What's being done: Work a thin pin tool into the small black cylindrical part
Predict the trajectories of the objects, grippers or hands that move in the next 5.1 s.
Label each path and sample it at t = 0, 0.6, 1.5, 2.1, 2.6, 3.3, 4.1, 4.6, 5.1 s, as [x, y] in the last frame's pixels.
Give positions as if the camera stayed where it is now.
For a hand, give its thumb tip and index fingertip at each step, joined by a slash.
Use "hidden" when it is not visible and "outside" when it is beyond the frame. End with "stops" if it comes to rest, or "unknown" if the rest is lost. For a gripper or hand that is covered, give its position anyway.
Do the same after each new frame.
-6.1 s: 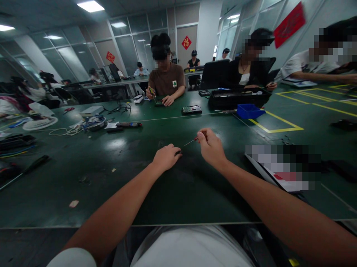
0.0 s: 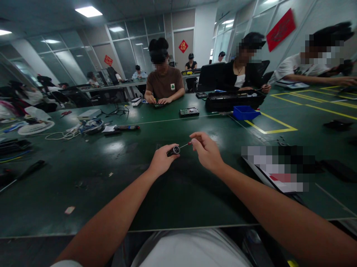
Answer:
right hand: [193, 138]/[189, 139] [192, 137]/[187, 138] [196, 134]/[193, 137] [193, 138]/[189, 142] [192, 138]/[189, 139] [197, 133]/[195, 137] [193, 137]/[191, 139] stops

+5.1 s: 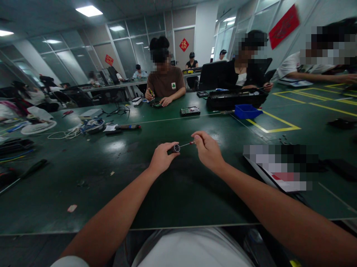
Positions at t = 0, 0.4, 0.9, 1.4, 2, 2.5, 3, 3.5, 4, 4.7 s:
small black cylindrical part: [174, 149] [173, 148] [173, 148] [173, 148] [173, 148] [173, 147] [174, 148] [175, 151] [171, 145] [183, 160]
left hand: [178, 153]/[179, 143] [177, 153]/[178, 143] [177, 152]/[179, 141] [177, 152]/[178, 142] [178, 153]/[179, 143] [178, 151]/[179, 140] [178, 152]/[179, 142] [179, 155]/[181, 145] [175, 149]/[175, 141] [185, 161]/[186, 157]
right hand: [196, 136]/[191, 137] [194, 136]/[191, 134] [199, 131]/[198, 136] [193, 134]/[192, 139] [196, 136]/[193, 138] [199, 131]/[197, 136] [200, 130]/[198, 135] [197, 134]/[195, 138] stops

